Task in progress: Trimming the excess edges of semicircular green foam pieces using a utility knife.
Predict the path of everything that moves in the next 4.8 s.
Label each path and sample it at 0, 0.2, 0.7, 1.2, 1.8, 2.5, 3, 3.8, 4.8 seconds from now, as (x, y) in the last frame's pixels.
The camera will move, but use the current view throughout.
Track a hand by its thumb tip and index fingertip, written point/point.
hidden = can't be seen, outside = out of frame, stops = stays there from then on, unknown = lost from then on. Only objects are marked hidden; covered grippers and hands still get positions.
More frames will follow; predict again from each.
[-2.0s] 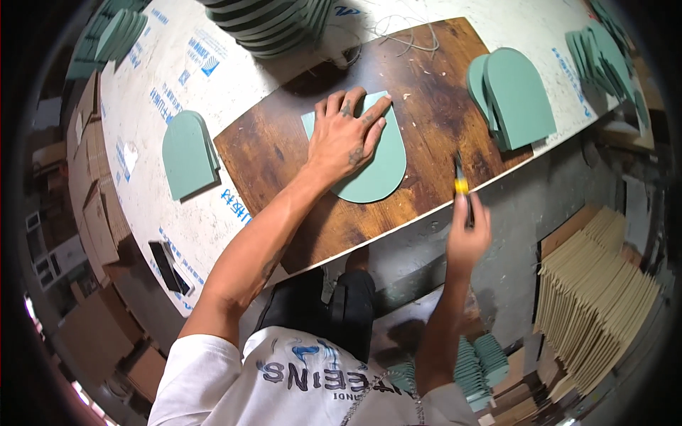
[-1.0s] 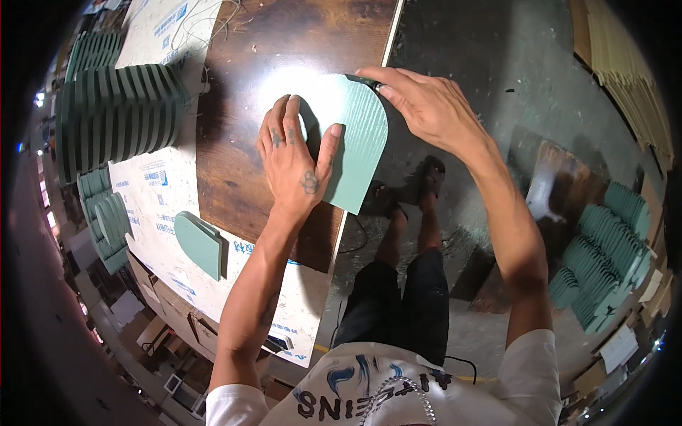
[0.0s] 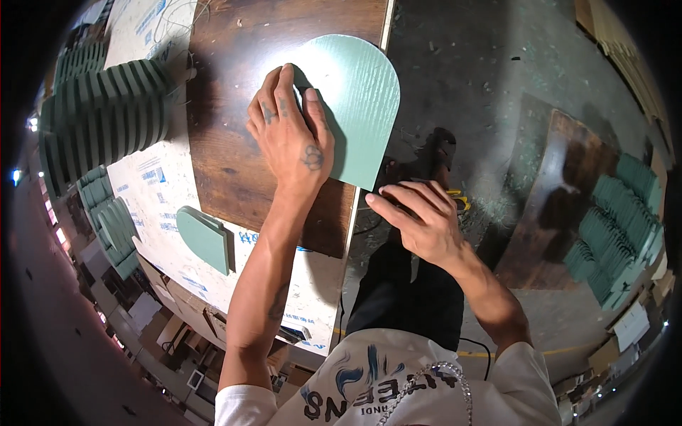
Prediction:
green arch-shaped foam piece: (345, 109) (344, 106) (341, 108) (347, 113) (336, 119) (332, 118) (325, 123) (327, 130) (329, 109)
yellow and black utility knife: (424, 198) (451, 103) hidden hidden (413, 102) (432, 112) (432, 125) (429, 180) hidden
left hand: (313, 93)/(289, 68) (306, 99)/(298, 62) (302, 104)/(295, 66) (301, 108)/(297, 64) (328, 144)/(263, 130) (333, 85)/(311, 52) (312, 84)/(293, 56) (297, 94)/(271, 88) (315, 84)/(286, 58)
right hand: (397, 204)/(367, 197) (429, 87)/(403, 62) (419, 109)/(401, 76) (413, 122)/(397, 95) (405, 104)/(397, 81) (405, 108)/(369, 102) (405, 121)/(370, 109) (398, 179)/(378, 166) (414, 182)/(409, 158)

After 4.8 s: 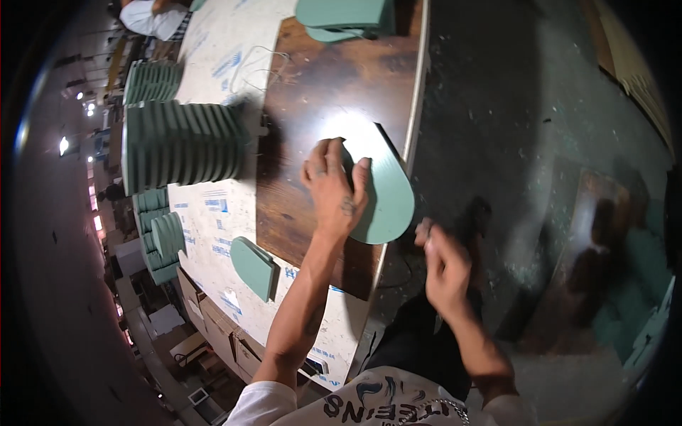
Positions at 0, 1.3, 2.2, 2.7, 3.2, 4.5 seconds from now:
green arch-shaped foam piece: (370, 181) (389, 207) (379, 201) (379, 204) (380, 191) outside
yellow and black utility knife: hidden (461, 214) (447, 197) (454, 243) (455, 295) outside
left hand: (360, 161)/(340, 137) (386, 174)/(380, 154) (340, 172)/(332, 155) (356, 183)/(373, 152) (363, 174)/(367, 141) outside/(216, 405)
right hand: (429, 243)/(425, 224) (442, 215)/(415, 204) (430, 187)/(423, 162) (426, 252)/(402, 245) (439, 300)/(414, 284) outside/(234, 425)

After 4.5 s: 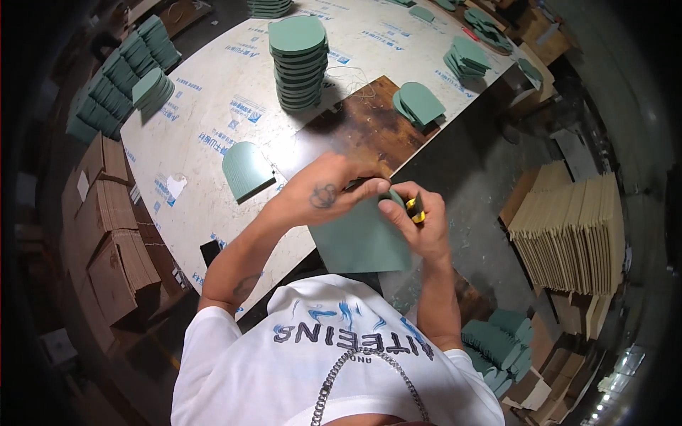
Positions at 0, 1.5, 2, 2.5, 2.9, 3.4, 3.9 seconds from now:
green arch-shaped foam piece: (360, 232) (429, 216) (459, 202) (434, 194) (438, 197) (444, 204) (392, 216)
yellow and black utility knife: (416, 210) (500, 225) (524, 231) (507, 212) (512, 219) (518, 221) (478, 196)
left hand: (385, 187)/(377, 182) (396, 176)/(396, 172) (395, 213)/(395, 210) (366, 219)/(366, 214) (368, 220)/(371, 204) (366, 233)/(364, 230) (395, 232)/(418, 240)
right hand: (380, 204)/(384, 195) (480, 197)/(477, 197) (520, 202)/(507, 201) (495, 185)/(485, 187) (500, 193)/(493, 188) (509, 200)/(500, 187) (463, 171)/(438, 162)

